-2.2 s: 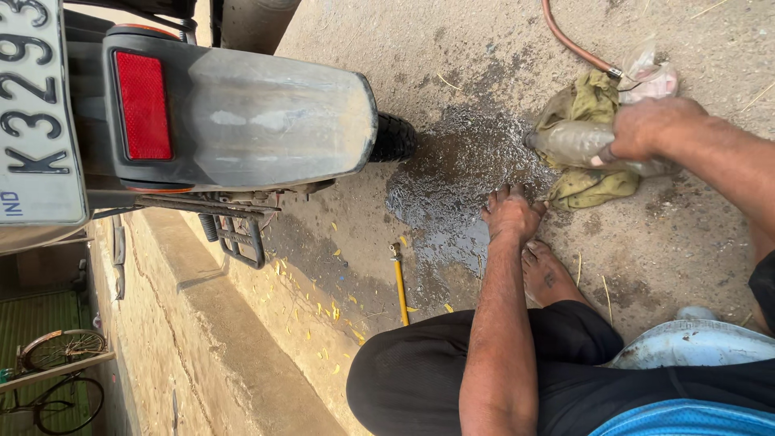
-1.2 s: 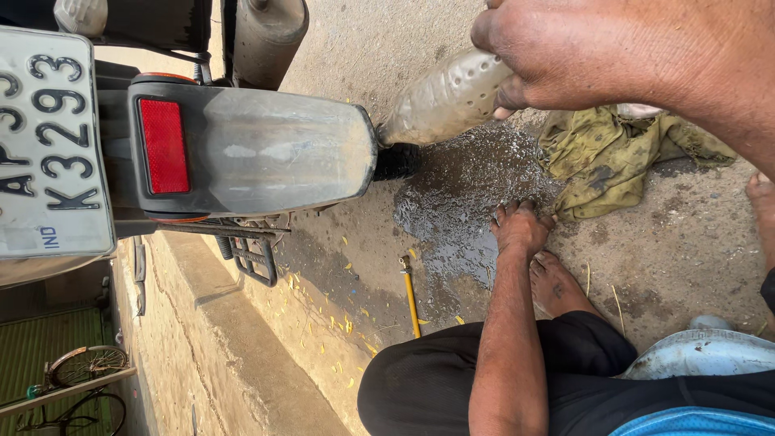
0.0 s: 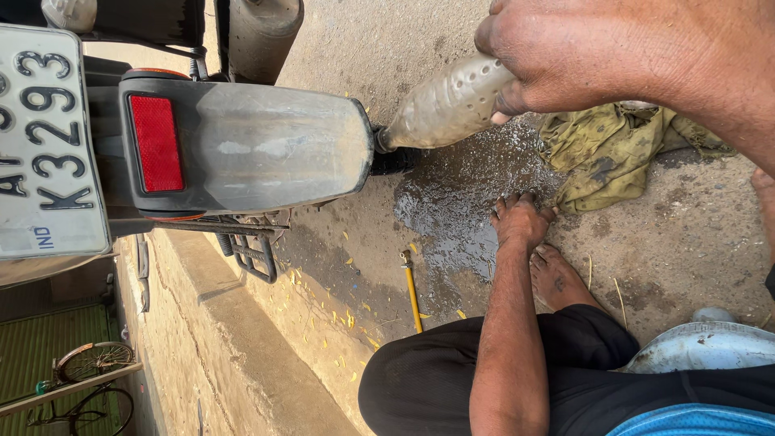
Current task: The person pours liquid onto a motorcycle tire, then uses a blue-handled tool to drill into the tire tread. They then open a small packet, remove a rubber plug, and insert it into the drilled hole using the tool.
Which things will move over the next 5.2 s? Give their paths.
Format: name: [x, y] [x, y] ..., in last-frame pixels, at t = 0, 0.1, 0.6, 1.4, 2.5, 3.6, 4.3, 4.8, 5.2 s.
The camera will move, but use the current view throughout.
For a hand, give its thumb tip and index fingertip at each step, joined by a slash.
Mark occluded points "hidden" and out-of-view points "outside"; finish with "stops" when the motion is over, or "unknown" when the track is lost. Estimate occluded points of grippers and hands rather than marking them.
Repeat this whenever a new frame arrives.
clear plastic bottle: [453, 102] [449, 98] [467, 88] [453, 99] [458, 95] [451, 84] [548, 158] [574, 236] [574, 236]
left hand: [552, 213]/[532, 197] [553, 212]/[531, 198] [556, 211]/[531, 198] [554, 211]/[531, 197] [370, 174]/[344, 173] [364, 165]/[357, 165] [372, 162]/[353, 170] [380, 162]/[365, 162] [380, 150]/[372, 146]
right hand: [500, 121]/[508, 60] [501, 113]/[511, 55] [513, 113]/[532, 45] [501, 124]/[519, 56] [495, 116]/[509, 85] [492, 105]/[504, 73] [571, 175]/[592, 164] [571, 127]/[588, 115] outside

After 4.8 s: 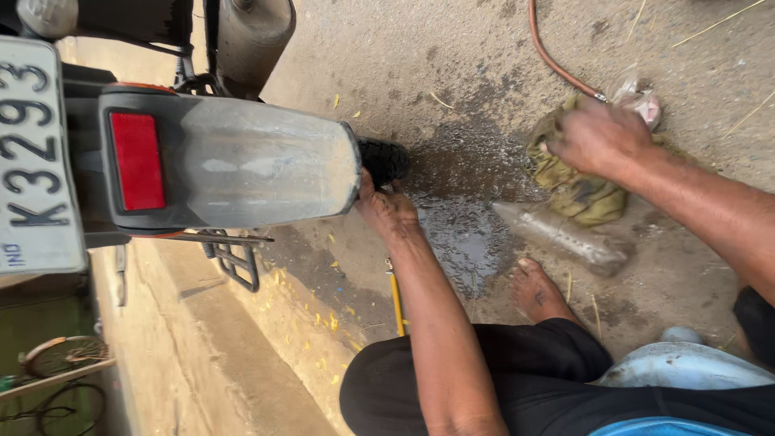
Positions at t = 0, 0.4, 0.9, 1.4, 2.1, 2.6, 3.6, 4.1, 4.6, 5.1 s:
small dirty round container: hidden outside outside [698, 39] [666, 56] [666, 56] hidden hidden hidden hidden
blue T-handle reamer tool: hidden hidden hidden hidden hidden hidden [440, 242] [408, 244] [408, 230] [409, 230]
left hand: [366, 172]/[351, 171] [366, 161]/[358, 155] [387, 157]/[356, 166] [383, 157]/[360, 170] [377, 157]/[354, 173] [433, 156]/[401, 177] [393, 203]/[401, 194] [373, 201]/[367, 194] [369, 199]/[369, 191] [367, 198]/[368, 192]
right hand: [553, 147]/[568, 136] outside outside outside [674, 21]/[687, 2] [613, 17]/[627, 8] [402, 216]/[412, 230] [427, 255]/[401, 206] [419, 247]/[394, 196] [423, 246]/[393, 194]

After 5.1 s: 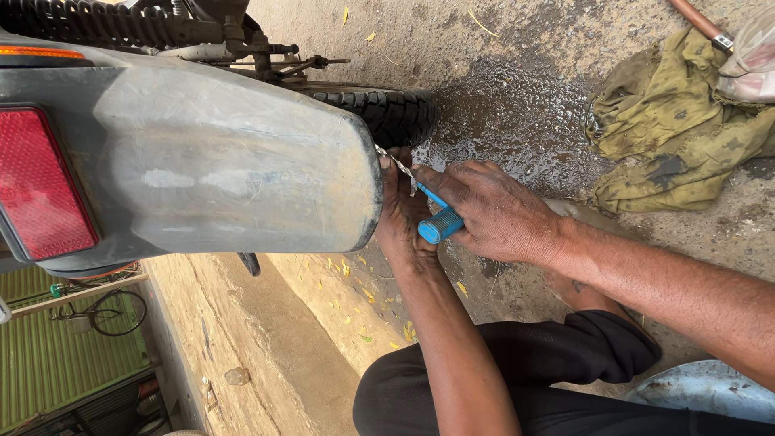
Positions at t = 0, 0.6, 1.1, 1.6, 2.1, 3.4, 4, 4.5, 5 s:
blue T-handle reamer tool: [436, 206] [438, 204] [444, 199] [443, 199] [444, 200] [444, 195] [447, 196] [446, 193] [444, 191]
left hand: [386, 164]/[387, 152] [389, 162]/[395, 153] [394, 162]/[403, 154] [394, 159]/[401, 152] [394, 162]/[395, 152] [392, 160]/[386, 147] [394, 160]/[390, 147] stops

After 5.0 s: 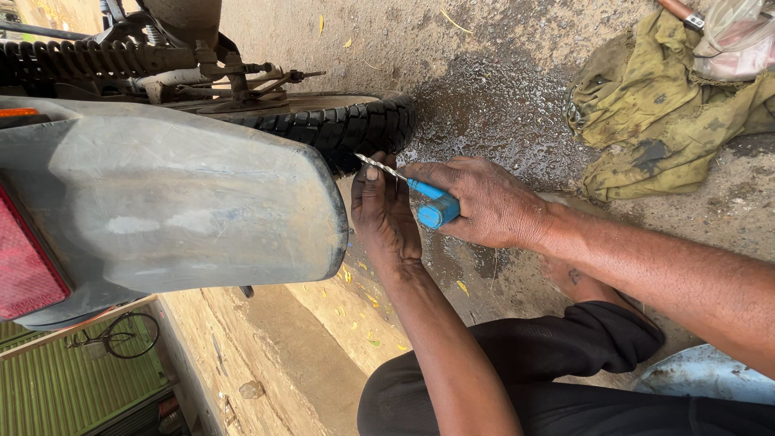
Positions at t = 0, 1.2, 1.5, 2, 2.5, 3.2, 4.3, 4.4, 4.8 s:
blue T-handle reamer tool: [429, 195] [441, 170] [436, 175] [432, 182] [430, 188] [444, 205] [433, 206] stops
left hand: [371, 174]/[374, 159] [378, 189]/[363, 170] [362, 209]/[347, 182] [307, 168]/[303, 145] [313, 176]/[302, 158] [341, 204]/[323, 197] [312, 204]/[298, 186] [315, 203]/[300, 194] [294, 201]/[285, 166]
right hand: [431, 225]/[402, 168] [449, 195]/[421, 151] [440, 198]/[419, 152] [442, 204]/[414, 157] [434, 210]/[409, 162] [442, 229]/[423, 173] [449, 230]/[405, 173] [441, 234]/[406, 178] [435, 234]/[407, 176]

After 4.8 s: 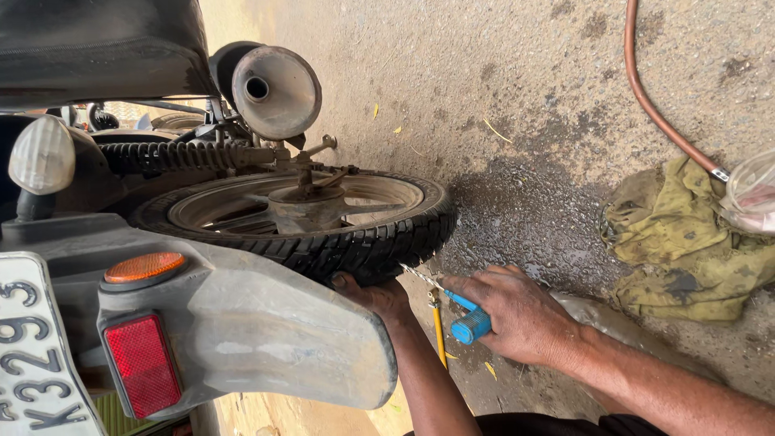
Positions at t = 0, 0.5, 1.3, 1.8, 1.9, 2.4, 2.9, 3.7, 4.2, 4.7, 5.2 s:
clear plastic bottle: [620, 329] [620, 329] [620, 329] [620, 329] [620, 329] [619, 306] [619, 148] [498, 145] [547, 122] [507, 197] [505, 200]
blue T-handle reamer tool: [464, 309] [462, 302] [461, 273] [477, 263] [480, 260] [489, 234] [489, 218] [493, 214] [492, 222] [490, 234] [490, 236]
left hand: [340, 283]/[335, 246] [348, 283]/[346, 260] [485, 272]/[481, 246] [492, 270]/[492, 245] [495, 265]/[495, 241] [513, 240]/[506, 222] [519, 224]/[515, 210] [522, 220]/[518, 205] [521, 229]/[521, 216] [517, 240]/[508, 220] [520, 243]/[511, 222]
right hand: [468, 335]/[445, 277] [474, 327]/[446, 273] [486, 259]/[468, 192] [659, 193]/[679, 151] [643, 214]/[661, 181] [633, 334]/[635, 270] [676, 143]/[632, 102] [580, 127]/[473, 100] [636, 141]/[561, 48] [585, 198]/[500, 140] [573, 188]/[484, 153]

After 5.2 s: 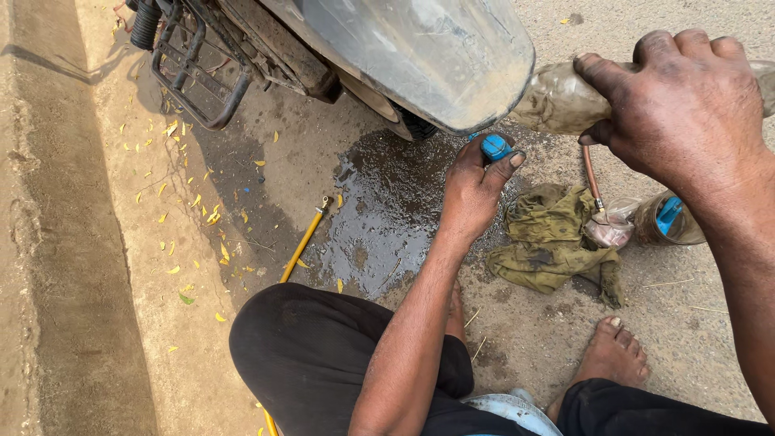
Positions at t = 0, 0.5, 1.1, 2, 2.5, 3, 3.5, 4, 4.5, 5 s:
clear plastic bottle: [581, 97] [543, 203] [560, 210] stops
blue T-handle reamer tool: [492, 145] [485, 154] [467, 173] [438, 196] [434, 196] [429, 200] [425, 200] [427, 195] [434, 189] [438, 195]
left hand: [523, 155]/[506, 149] [514, 165]/[499, 157] [483, 197]/[470, 170] [427, 160]/[371, 113] [423, 150]/[368, 113] stops
right hand: [603, 127]/[592, 58] [527, 225]/[550, 197] [461, 194]/[465, 150] [430, 207]/[441, 179] [423, 200]/[436, 173] [415, 208]/[426, 180] [415, 211]/[425, 180] [421, 212]/[434, 171] [427, 198]/[441, 169] [432, 197]/[442, 174]

